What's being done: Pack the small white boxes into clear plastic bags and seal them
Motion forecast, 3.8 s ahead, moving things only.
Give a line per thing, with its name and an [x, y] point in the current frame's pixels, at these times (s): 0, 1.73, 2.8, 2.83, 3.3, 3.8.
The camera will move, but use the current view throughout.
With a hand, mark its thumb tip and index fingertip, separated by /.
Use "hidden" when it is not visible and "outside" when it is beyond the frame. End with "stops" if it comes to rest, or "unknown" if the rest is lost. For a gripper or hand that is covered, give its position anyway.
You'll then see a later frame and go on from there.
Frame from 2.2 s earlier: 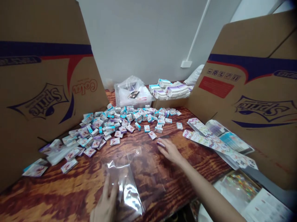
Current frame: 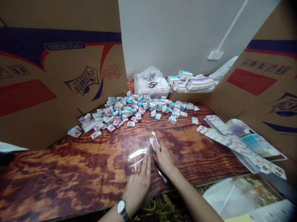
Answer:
clear plastic bag: [148, 159] hidden [146, 155] [146, 155] [147, 157] [145, 154]
stack of small white and blue boxes: hidden [158, 118] [155, 157] [155, 155] [151, 151] [151, 147]
right hand: [157, 152]/[153, 141] [156, 120]/[155, 114] [155, 167]/[150, 156] [154, 164]/[149, 154] [155, 164]/[147, 158] [158, 163]/[154, 154]

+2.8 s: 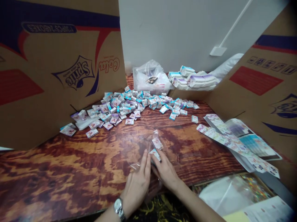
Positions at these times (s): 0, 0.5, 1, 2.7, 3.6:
clear plastic bag: [148, 158] [148, 159] [146, 157] [117, 131] [117, 131]
small white and purple box: [69, 131] [69, 131] [69, 131] [69, 131] [101, 145]
small white and purple box: hidden hidden hidden [84, 116] [103, 135]
left hand: [138, 177]/[150, 156] [139, 179]/[151, 160] [134, 173]/[141, 159] [90, 119]/[88, 116] [101, 133]/[101, 130]

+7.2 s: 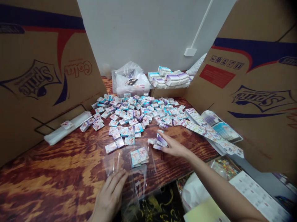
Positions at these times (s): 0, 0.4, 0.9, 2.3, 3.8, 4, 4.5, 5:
stack of small white and purple boxes: [161, 141] [166, 153] [167, 152] [127, 168] [124, 159] stops
stack of small white and blue boxes: hidden hidden hidden hidden [161, 136] [154, 133] [137, 128] [133, 125]
left hand: [115, 188]/[127, 176] [118, 187]/[128, 175] [119, 189]/[128, 175] [117, 207]/[129, 182] [114, 195]/[126, 180] [117, 194]/[127, 179] [116, 193]/[125, 176] [114, 195]/[124, 177]
right hand: [163, 148]/[158, 131] [168, 158]/[164, 146] [169, 158]/[166, 149] [131, 176]/[125, 164] [160, 133]/[163, 127] [154, 135]/[153, 125] [138, 130]/[137, 123] [137, 133]/[133, 122]

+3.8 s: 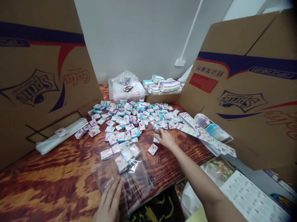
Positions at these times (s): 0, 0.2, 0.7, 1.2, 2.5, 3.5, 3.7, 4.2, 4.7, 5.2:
stack of small white and blue boxes: [156, 139] [150, 136] [133, 132] [130, 129] [134, 195] [111, 175] stops
stack of small white and purple boxes: [153, 149] [153, 149] [153, 149] [153, 149] [153, 149] [152, 152] [149, 150] [136, 133] [128, 134] [144, 138]
left hand: [109, 203]/[122, 184] [113, 201]/[123, 182] [112, 200]/[122, 181] [110, 203]/[120, 181] [103, 211]/[116, 184] [102, 216]/[115, 191] [98, 220]/[113, 194] [102, 214]/[113, 191] [102, 212]/[115, 192] [105, 210]/[116, 190]
right hand: [156, 136]/[158, 130] [150, 139]/[149, 128] [134, 134]/[133, 127] [133, 137]/[129, 127] [141, 203]/[131, 191] [155, 162]/[148, 158] [153, 149]/[145, 144] [139, 138]/[135, 129] [127, 140]/[125, 129] [143, 135]/[141, 127]

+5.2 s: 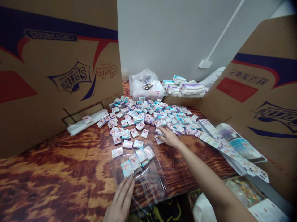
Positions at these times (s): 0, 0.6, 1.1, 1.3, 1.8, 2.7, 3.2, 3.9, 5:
clear plastic bag: [141, 175] [142, 175] [141, 176] [142, 177] [138, 177] [138, 180] stops
stack of small white and purple boxes: [159, 139] [159, 138] [158, 137] [159, 136] [139, 203] [121, 191] [124, 190] [123, 189] [121, 190]
left hand: [122, 199]/[135, 184] [121, 201]/[134, 184] [119, 203]/[132, 186] [119, 205]/[130, 188] [120, 206]/[126, 185] [116, 213]/[111, 191] [120, 216]/[118, 194] [116, 197]/[118, 188] [115, 202]/[119, 195]
right hand: [159, 135]/[158, 127] [157, 140]/[160, 133] [157, 142]/[160, 133] [158, 142]/[158, 134] [146, 214]/[135, 199] [128, 197]/[116, 191] [128, 197]/[121, 185] [126, 198]/[121, 185] [128, 197]/[120, 186]

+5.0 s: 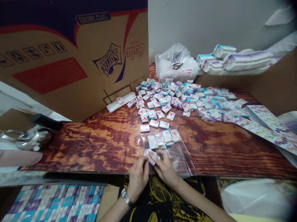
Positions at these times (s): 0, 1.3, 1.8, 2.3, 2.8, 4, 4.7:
clear plastic bag: [167, 154] [164, 157] [164, 156] [163, 154] [163, 152] [157, 152] [157, 151]
stack of small white and purple boxes: [151, 157] [146, 150] [144, 142] [144, 139] stops
left hand: [146, 163]/[149, 160] [146, 171]/[143, 156] [144, 168]/[140, 155] [161, 180]/[165, 174] [166, 178]/[166, 168] [170, 174]/[173, 164] [168, 165]/[174, 156]
right hand: [156, 163]/[150, 153] [151, 159]/[148, 153] [150, 158]/[142, 152] [161, 159]/[154, 154] [156, 151]/[152, 148] [190, 156]/[181, 154] [195, 132]/[195, 121]

